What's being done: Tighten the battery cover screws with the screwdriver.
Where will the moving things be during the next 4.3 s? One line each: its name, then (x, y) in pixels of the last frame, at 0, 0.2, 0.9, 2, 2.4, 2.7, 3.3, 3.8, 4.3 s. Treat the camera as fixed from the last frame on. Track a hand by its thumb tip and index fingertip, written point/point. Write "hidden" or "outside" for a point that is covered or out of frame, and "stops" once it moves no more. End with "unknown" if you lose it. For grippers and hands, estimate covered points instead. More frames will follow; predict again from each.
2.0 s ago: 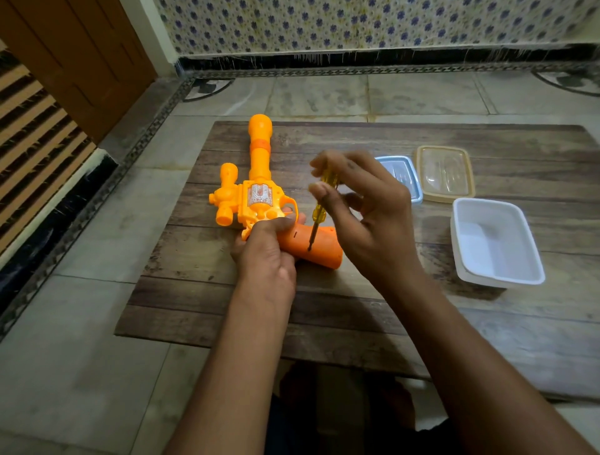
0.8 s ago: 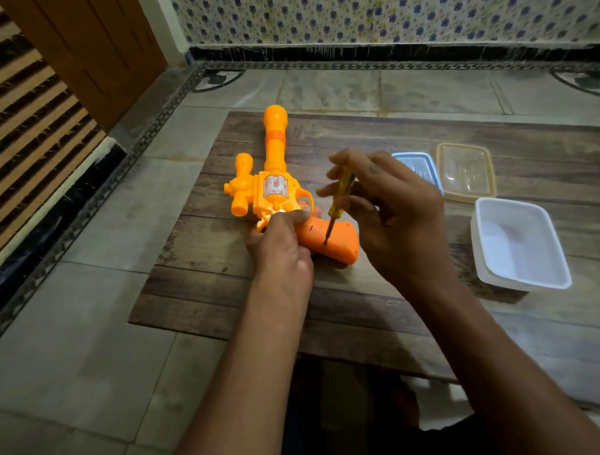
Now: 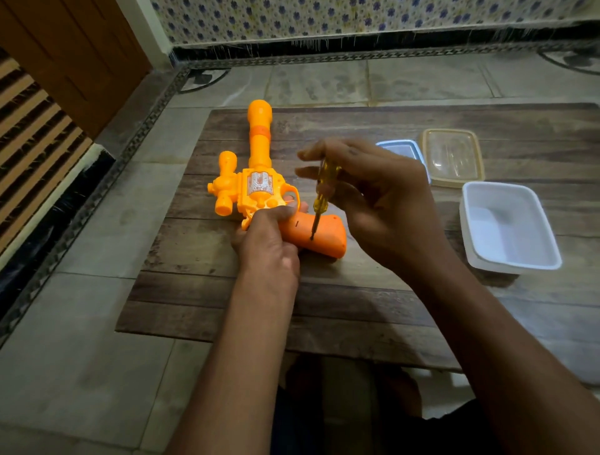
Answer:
orange toy gun: (261, 184) (260, 184) (262, 184) (264, 183) (263, 183) (264, 183) (255, 198) (245, 206) (246, 206)
left hand: (302, 204)/(279, 194) (300, 205)/(280, 193) (303, 199)/(277, 191) (298, 209)/(276, 196) (303, 203)/(271, 197) (306, 201)/(273, 197) (289, 225)/(265, 227) (285, 216)/(241, 223) (265, 214)/(224, 202)
right hand: (333, 185)/(314, 154) (330, 180)/(324, 155) (327, 177)/(314, 168) (310, 191)/(290, 154) (332, 182)/(316, 165) (337, 179)/(324, 160) (333, 191)/(322, 189) (316, 229)/(303, 226) (342, 214)/(314, 199)

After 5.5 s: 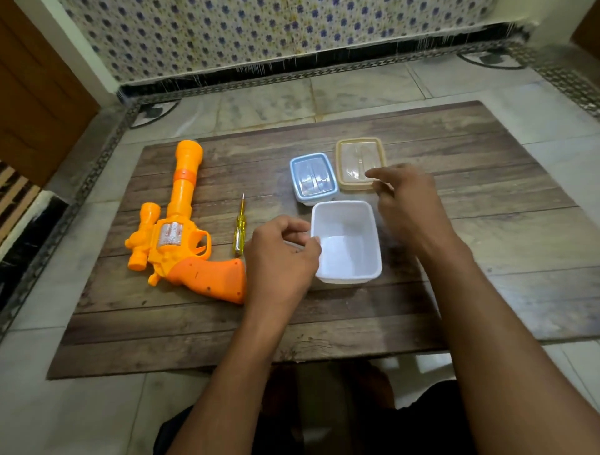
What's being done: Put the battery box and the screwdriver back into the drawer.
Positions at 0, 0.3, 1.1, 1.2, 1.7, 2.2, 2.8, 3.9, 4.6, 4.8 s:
yellow screwdriver: (240, 228) (240, 228) (240, 228) (240, 228) (240, 228) (240, 228) (240, 228) (240, 228) (253, 215) (257, 211)
white plastic container: (345, 242) (333, 241) (329, 238) (329, 238) (338, 235) (339, 242) (348, 242) (318, 217) (325, 210) (328, 210)
clear lid with beige rim: (361, 162) (362, 165) (379, 183) (380, 183) (388, 180) (351, 213) (347, 233) (319, 212) (325, 207) (328, 207)
left hand: (312, 238)/(310, 229) (301, 235)/(299, 227) (299, 231)/(293, 224) (297, 231)/(293, 224) (307, 233)/(303, 228) (312, 229)/(313, 230) (315, 222)/(315, 227) (278, 184)/(296, 213) (250, 220)/(241, 201) (247, 223)/(241, 212)
right hand: (379, 187)/(367, 175) (370, 206)/(374, 206) (358, 208)/(385, 210) (349, 206)/(382, 193) (362, 196)/(403, 169) (326, 242)/(360, 196) (332, 222)/(370, 202) (348, 147)/(345, 208) (348, 169)/(344, 201) (350, 167)/(352, 201)

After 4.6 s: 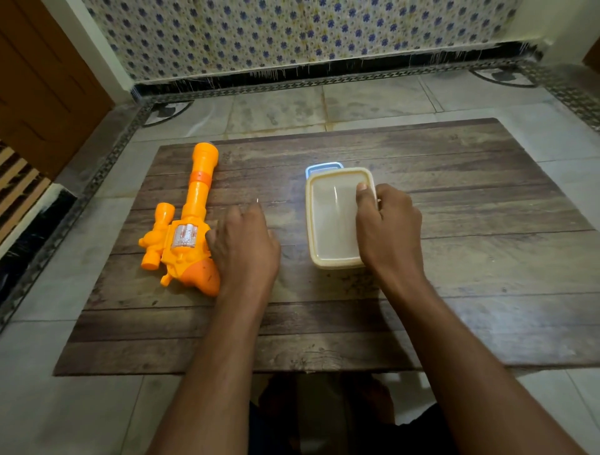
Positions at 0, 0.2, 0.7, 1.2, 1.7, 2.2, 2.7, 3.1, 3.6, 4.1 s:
yellow screwdriver: (269, 220) (272, 217) (278, 227) (235, 213) (227, 149) outside hidden hidden hidden hidden
white plastic container: (341, 220) (345, 221) (337, 210) (285, 199) (274, 141) outside hidden hidden hidden hidden
clear lid with beige rim: (341, 217) (345, 217) (337, 207) (285, 196) (273, 138) outside hidden hidden hidden hidden
small blue battery box: (323, 169) (323, 169) (323, 169) (323, 169) (319, 95) hidden hidden hidden hidden hidden
left hand: (265, 226)/(257, 206) (261, 229)/(256, 217) (302, 197)/(307, 204) (265, 197)/(271, 205) (263, 137)/(265, 143) outside unknown
right hand: (369, 181)/(361, 212) (371, 179)/(371, 213) (367, 170)/(358, 197) (357, 171)/(373, 187) (344, 170)/(361, 185) outside unknown

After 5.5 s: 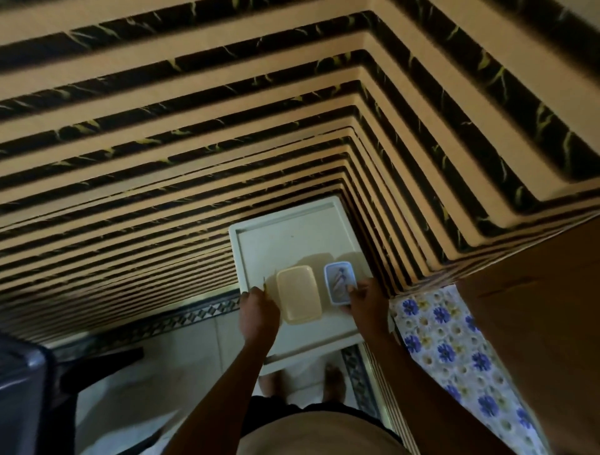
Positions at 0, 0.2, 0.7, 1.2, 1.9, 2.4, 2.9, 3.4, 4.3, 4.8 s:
yellow screwdriver: (265, 291) (265, 289) (272, 302) stops
white plastic container: (298, 296) (298, 296) (298, 296) (298, 296) (298, 296) (298, 296) (298, 296) (298, 296) (328, 372) (333, 389)
clear lid with beige rim: (298, 294) (298, 294) (298, 294) (298, 294) (298, 294) (298, 294) (298, 294) (298, 294) (329, 370) (333, 388)
small blue battery box: (340, 282) (341, 282) (341, 281) (341, 281) (341, 281) (341, 281) (341, 281) (341, 281) (373, 368) (371, 381)
ribbed drawer flap with orange handle: hidden hidden (321, 351) (321, 351) (327, 345) (338, 389) (326, 366) (324, 353) stops
left hand: (261, 301)/(262, 298) (267, 299)/(263, 297) (270, 334)/(264, 329) (272, 380)/(272, 358) (269, 370)/(270, 356) (267, 374)/(269, 358) (268, 374)/(270, 359) (284, 329)/(276, 312) (309, 379)/(311, 379) (317, 398)/(315, 393)
right hand: (349, 291)/(352, 288) (347, 290)/(354, 289) (359, 320)/(365, 319) (335, 392)/(336, 387) (331, 391)/(327, 367) outside/(349, 447) (340, 373)/(335, 368) (338, 324)/(351, 317) (390, 381)/(389, 374) (382, 389)/(379, 387)

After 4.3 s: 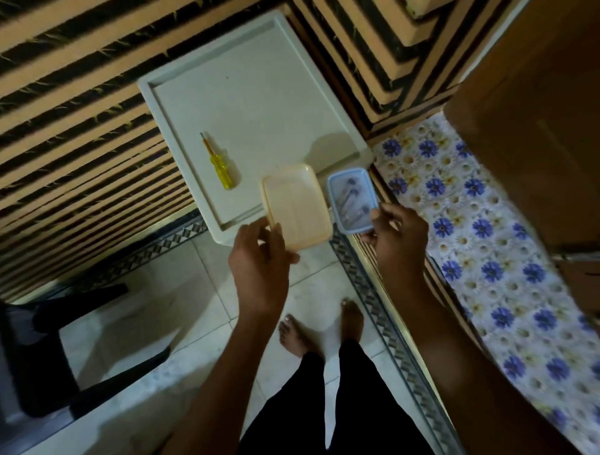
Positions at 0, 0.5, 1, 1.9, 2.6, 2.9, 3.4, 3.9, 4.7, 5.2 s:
yellow screwdriver: (217, 162) (217, 162) (217, 162) (217, 162) (222, 157) (273, 210) (287, 246) hidden hidden hidden
white plastic container: (296, 209) (315, 252) (297, 220) hidden hidden hidden hidden hidden hidden hidden
clear lid with beige rim: (296, 206) (315, 250) (297, 219) hidden hidden hidden hidden hidden hidden hidden
small blue battery box: (353, 200) (356, 233) (326, 205) hidden hidden hidden hidden hidden hidden hidden
ribbed drawer flap with orange handle: (298, 214) (298, 214) (298, 214) (298, 214) (298, 214) (298, 214) (298, 214) (298, 214) (300, 213) (311, 228)
left hand: (274, 222)/(276, 220) (299, 263)/(297, 260) (287, 231)/(282, 229) (313, 250)/(313, 243) (220, 179)/(211, 166) (274, 227)/(266, 218) (294, 250)/(285, 247) unknown
right hand: (376, 210)/(374, 204) (370, 238)/(366, 238) (337, 203)/(335, 203) (346, 222)/(352, 216) (315, 181)/(311, 171) (323, 186)/(314, 169) (324, 193)/(317, 169) (325, 193)/(315, 171) (325, 204)/(324, 198) (335, 234)/(341, 243)

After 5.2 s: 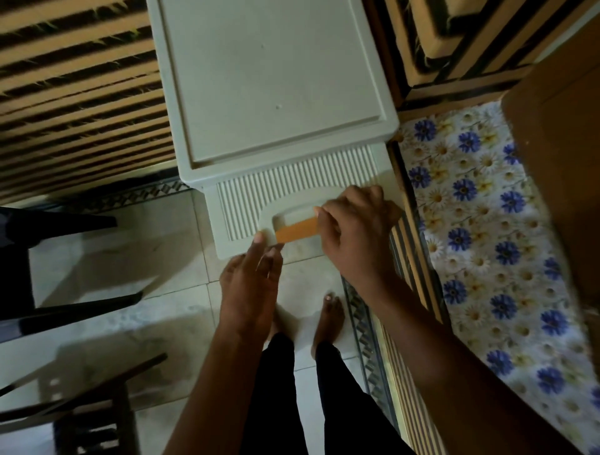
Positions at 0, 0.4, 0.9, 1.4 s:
ribbed drawer flap with orange handle: (300, 196) (304, 218) (300, 187) (302, 179)
left hand: (264, 238)/(260, 236) (267, 290)/(261, 290) (267, 234)/(244, 230) (262, 205)/(254, 210)
right hand: (324, 208)/(329, 221) (335, 281)/(337, 276) (316, 243)/(319, 226) (302, 189)/(337, 179)

